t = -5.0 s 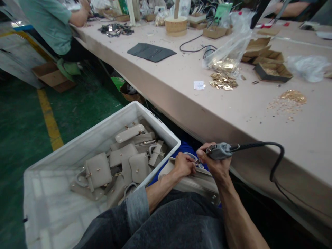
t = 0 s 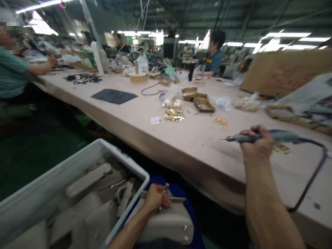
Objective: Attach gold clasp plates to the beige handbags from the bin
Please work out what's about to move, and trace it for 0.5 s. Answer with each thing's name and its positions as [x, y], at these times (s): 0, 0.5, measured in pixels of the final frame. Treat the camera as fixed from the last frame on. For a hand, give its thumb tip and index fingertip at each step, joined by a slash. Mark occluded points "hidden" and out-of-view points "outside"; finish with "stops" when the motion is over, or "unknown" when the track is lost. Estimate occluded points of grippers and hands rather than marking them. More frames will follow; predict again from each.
grey electric screwdriver: [262, 137] [199, 180]
right hand: [258, 128]/[261, 129] [187, 170]/[193, 171]

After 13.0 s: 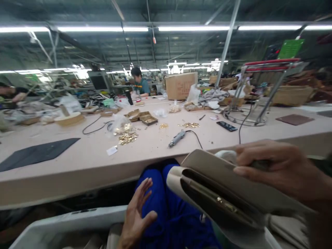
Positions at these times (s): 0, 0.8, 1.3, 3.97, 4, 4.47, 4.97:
beige handbag: hidden [166, 234] [161, 220] hidden hidden hidden [129, 215]
left hand: [152, 214]/[146, 183] [140, 246]/[139, 246] [148, 181]/[150, 187] unknown

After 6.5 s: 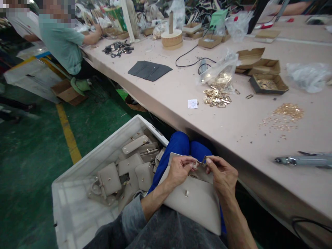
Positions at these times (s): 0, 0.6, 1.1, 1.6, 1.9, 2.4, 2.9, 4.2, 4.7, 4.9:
beige handbag: [191, 195] [190, 196] [190, 195] [191, 196] [191, 198] [193, 200] [193, 199] [192, 200] [189, 195] [192, 176]
left hand: [196, 165]/[198, 162] [194, 167]/[196, 161] [195, 165]/[191, 159] [199, 165]/[197, 162] [196, 162]/[198, 161] [196, 162]/[200, 165] [194, 159]/[198, 162] [204, 164]/[197, 162] [201, 159]/[197, 162] [199, 155]/[197, 161]
right hand: [208, 160]/[207, 158] [197, 161]/[195, 160] [195, 161]/[195, 159] [199, 166]/[192, 162] [197, 165]/[194, 171] [198, 164]/[200, 174] [199, 161]/[198, 166] [200, 156]/[198, 162] [196, 153]/[197, 160] [194, 150]/[196, 158]

